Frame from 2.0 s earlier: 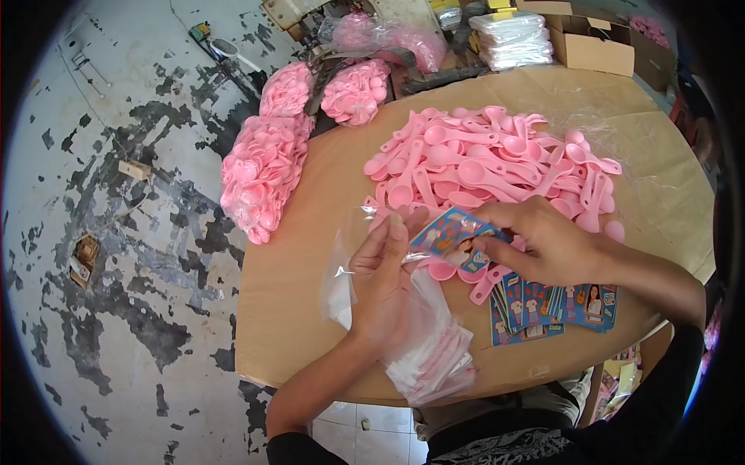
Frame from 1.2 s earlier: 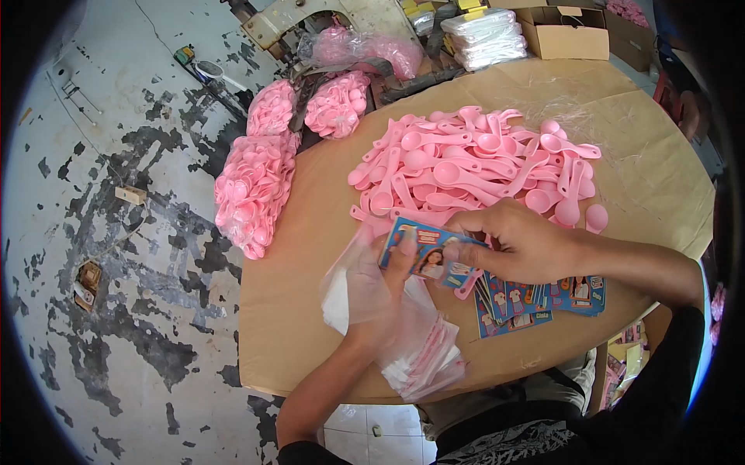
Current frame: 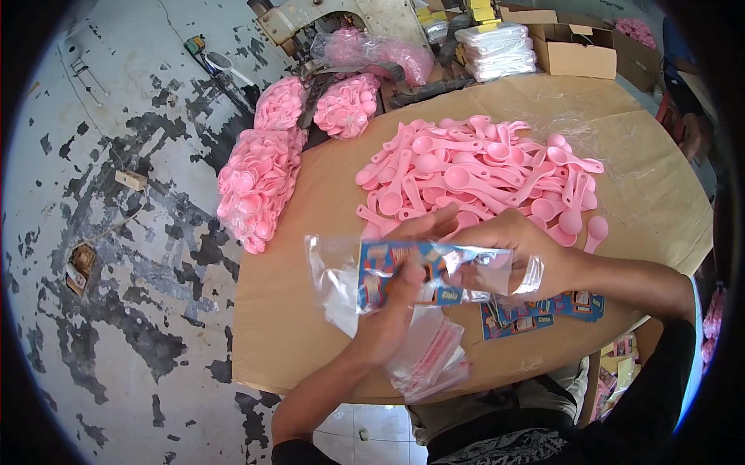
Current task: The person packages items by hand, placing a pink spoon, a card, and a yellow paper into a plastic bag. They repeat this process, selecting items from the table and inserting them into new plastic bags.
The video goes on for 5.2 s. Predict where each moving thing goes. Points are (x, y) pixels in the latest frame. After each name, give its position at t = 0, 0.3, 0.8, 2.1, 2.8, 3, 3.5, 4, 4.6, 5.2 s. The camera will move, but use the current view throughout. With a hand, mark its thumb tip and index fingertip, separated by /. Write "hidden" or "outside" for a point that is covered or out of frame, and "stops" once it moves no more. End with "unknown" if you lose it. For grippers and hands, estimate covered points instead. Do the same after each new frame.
blue picture card with yellow back: (410, 276) (384, 275) (388, 247) (400, 259) (408, 273) (400, 273) (366, 254) (366, 254) (361, 258) (362, 262)
clear plastic bag: (413, 272) (412, 276) (409, 250) (414, 261) (428, 277) (419, 272) (381, 250) (379, 250) (379, 253) (380, 258)
pink plastic spoon: hidden hidden hidden (539, 213) (506, 246) (513, 245) (503, 239) (511, 214) (498, 219) (496, 239)
left hand: (427, 274)/(427, 208) (437, 287)/(422, 235) (418, 244)/(412, 214) (443, 261)/(432, 229) (462, 280)/(457, 251) (456, 278)/(444, 243) (421, 253)/(394, 213) (416, 249)/(388, 205) (427, 247)/(411, 209) (430, 250)/(408, 218)
right hand: (451, 285)/(445, 271) (465, 275)/(478, 285) (551, 228)/(532, 207) (547, 219)/(527, 199) (517, 245)/(507, 236) (507, 254)/(493, 244) (515, 238)/(499, 227) (523, 216)/(510, 206) (529, 234)/(495, 227) (505, 252)/(486, 225)

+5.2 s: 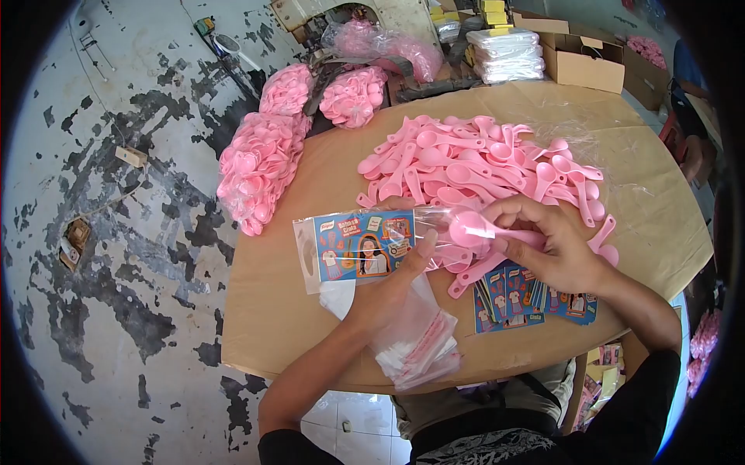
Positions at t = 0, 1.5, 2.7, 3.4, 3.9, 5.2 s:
blue picture card with yellow back: (364, 245) (460, 197) (477, 285) (480, 307) (478, 303) (472, 276)
clear plastic bag: (382, 243) (475, 176) (471, 261) (478, 284) (477, 278) (464, 256)
pink plastic spoon: (495, 232) (496, 162) (458, 243) (468, 263) (471, 262) (449, 237)
left hand: (431, 237)/(412, 206) (383, 218)/(384, 182) (436, 208)/(451, 196) (450, 236)/(457, 219) (454, 232)/(467, 218) (436, 200)/(445, 187)
right hand: (503, 246)/(486, 218) (521, 132)/(511, 129) (470, 188)/(458, 172) (475, 218)/(473, 204) (479, 186)/(488, 174) (585, 118)/(575, 108)

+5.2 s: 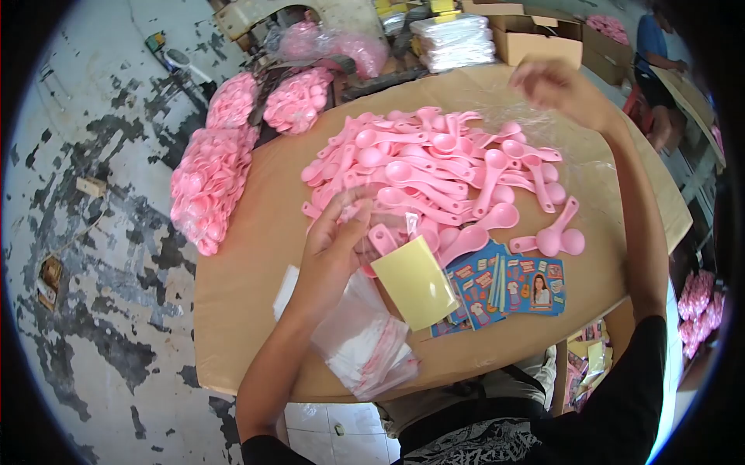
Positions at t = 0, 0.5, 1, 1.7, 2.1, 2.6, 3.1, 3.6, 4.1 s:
blue picture card with yellow back: (414, 282) (427, 298) (430, 308) (429, 312) (430, 314) (435, 308) (432, 302) (433, 311) (430, 301)
clear plastic bag: (404, 263) (419, 275) (422, 284) (423, 286) (425, 286) (428, 279) (425, 274) (432, 285) (429, 284)
pink plastic spoon: (385, 244) (402, 254) (409, 264) (413, 272) (412, 274) (412, 268) (407, 262) (416, 271) (415, 264)
left hand: (365, 208)/(378, 190) (393, 231)/(405, 218) (404, 237)/(417, 219) (408, 250)/(417, 225) (412, 254)/(420, 229) (411, 241)/(404, 200) (401, 232)/(400, 204) (408, 236)/(426, 226) (411, 240)/(425, 225)
right hand: (534, 98)/(523, 88) (543, 97)/(535, 97) (561, 84)/(550, 76) (573, 67)/(540, 65) (554, 76)/(536, 75) (560, 129)/(542, 114) (563, 198)/(541, 193) (439, 278)/(426, 225) (440, 257)/(431, 251)

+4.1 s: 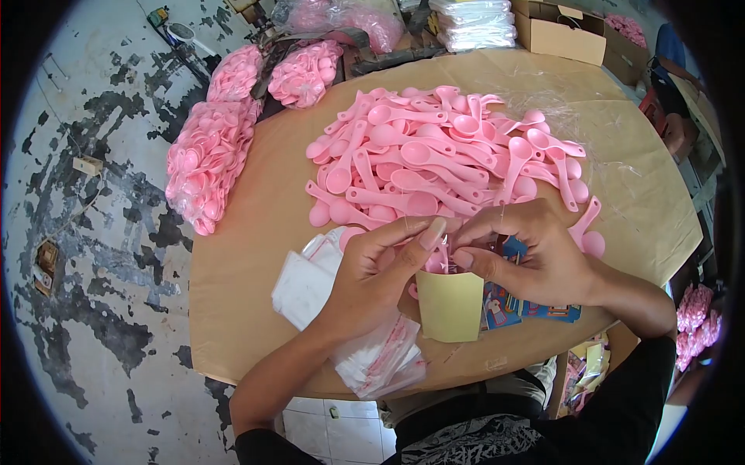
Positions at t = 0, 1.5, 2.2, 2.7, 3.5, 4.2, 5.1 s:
blue picture card with yellow back: (451, 306) (464, 292) (451, 299) (450, 301) (446, 302) (454, 264) (463, 287)
clear plastic bag: (451, 287) (461, 276) (451, 289) (450, 290) (445, 289) (449, 251) (456, 257)
pink plastic spoon: (436, 263) hidden hidden hidden hidden hidden (434, 239)
left hand: (434, 236)/(448, 217) (424, 236)/(445, 214) (411, 243)/(442, 235) (427, 252)/(440, 246) (423, 239)/(431, 234) (440, 258)/(429, 201) (458, 277)/(444, 200)
right hand: (465, 257)/(456, 250) (491, 221)/(462, 210) (504, 236)/(477, 239) (500, 240)/(471, 240) (497, 234)/(477, 232) (486, 219)/(482, 198) (481, 234)/(470, 179)

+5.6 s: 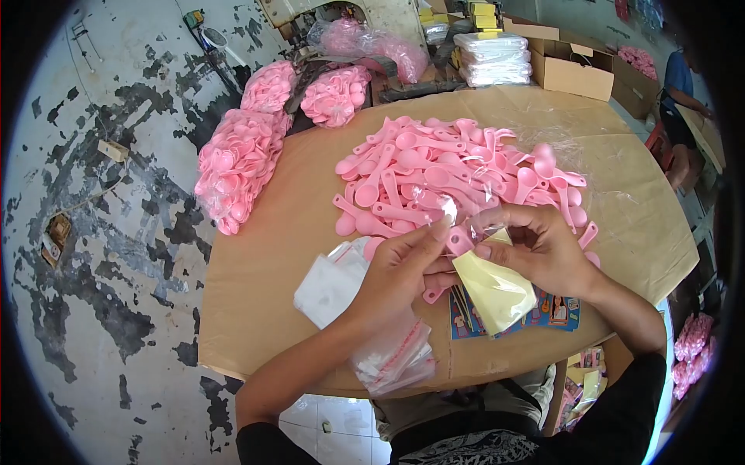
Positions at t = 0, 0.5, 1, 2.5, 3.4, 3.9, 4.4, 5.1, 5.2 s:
blue picture card with yellow back: (495, 287) (473, 300) (484, 286) (486, 285) (484, 279) (489, 258) (565, 394) hidden hidden
clear plastic bag: (484, 269) (471, 281) (477, 266) (484, 279) (482, 271) (488, 253) (565, 394) hidden hidden
pink plastic spoon: (461, 244) (450, 255) (454, 248) hidden hidden hidden hidden hidden hidden
clear plastic bag: hidden hidden hidden hidden hidden hidden (359, 315) (366, 279) (412, 265)
left hand: (439, 225)/(461, 222) (437, 228)/(459, 219) (453, 249)/(461, 222) (433, 265)/(462, 263) (460, 273)/(456, 262) (449, 257)/(441, 220) (357, 360)/(348, 321) (364, 362)/(362, 334) (362, 362)/(360, 333)
right hand: (480, 254)/(472, 231) (480, 261)/(470, 249) (490, 228)/(476, 215) (496, 231)/(484, 233) (508, 217)/(491, 216) (505, 227)/(500, 207) (623, 297)/(624, 275) (426, 271)/(433, 270) (450, 252)/(458, 261)

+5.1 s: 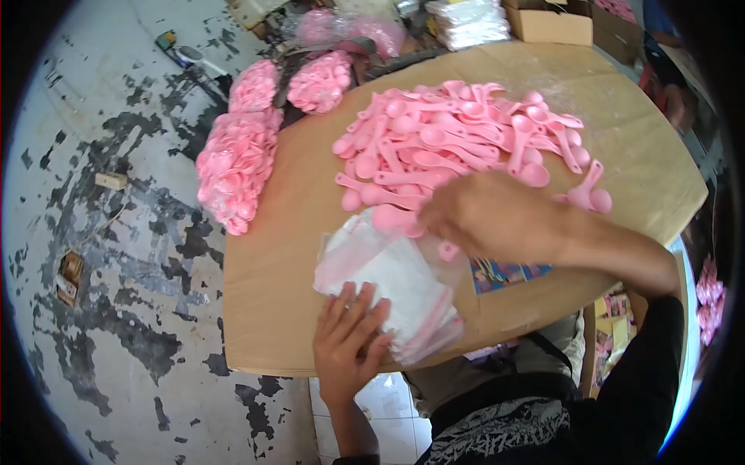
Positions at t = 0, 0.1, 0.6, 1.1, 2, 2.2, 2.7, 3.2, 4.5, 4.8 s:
clear plastic bag: (378, 244) (421, 217) (426, 350) (464, 334) (468, 378) (456, 362) (406, 360) (410, 347) (460, 283) (480, 317)
blue picture card with yellow back: (577, 244) (577, 244) (577, 244) (575, 225) (572, 229) (578, 208) (500, 326) (519, 316) (507, 315) (514, 311)
left hand: (390, 333)/(384, 304) (388, 333)/(381, 303) (449, 338)/(467, 289) (479, 314)/(507, 294) (471, 342)/(500, 317) (460, 351)/(486, 324) (412, 358)/(424, 316) (454, 352)/(443, 309) (496, 315)/(499, 291) (548, 315)/(511, 254)
right hand: (437, 225)/(444, 224) (456, 195)/(466, 205) (582, 264)/(573, 232) (585, 226)/(580, 191) (584, 223)/(583, 203) (592, 204)/(590, 199) (517, 332)/(513, 323) (530, 326)/(526, 317) (522, 327)/(515, 311) (528, 318)/(523, 304)

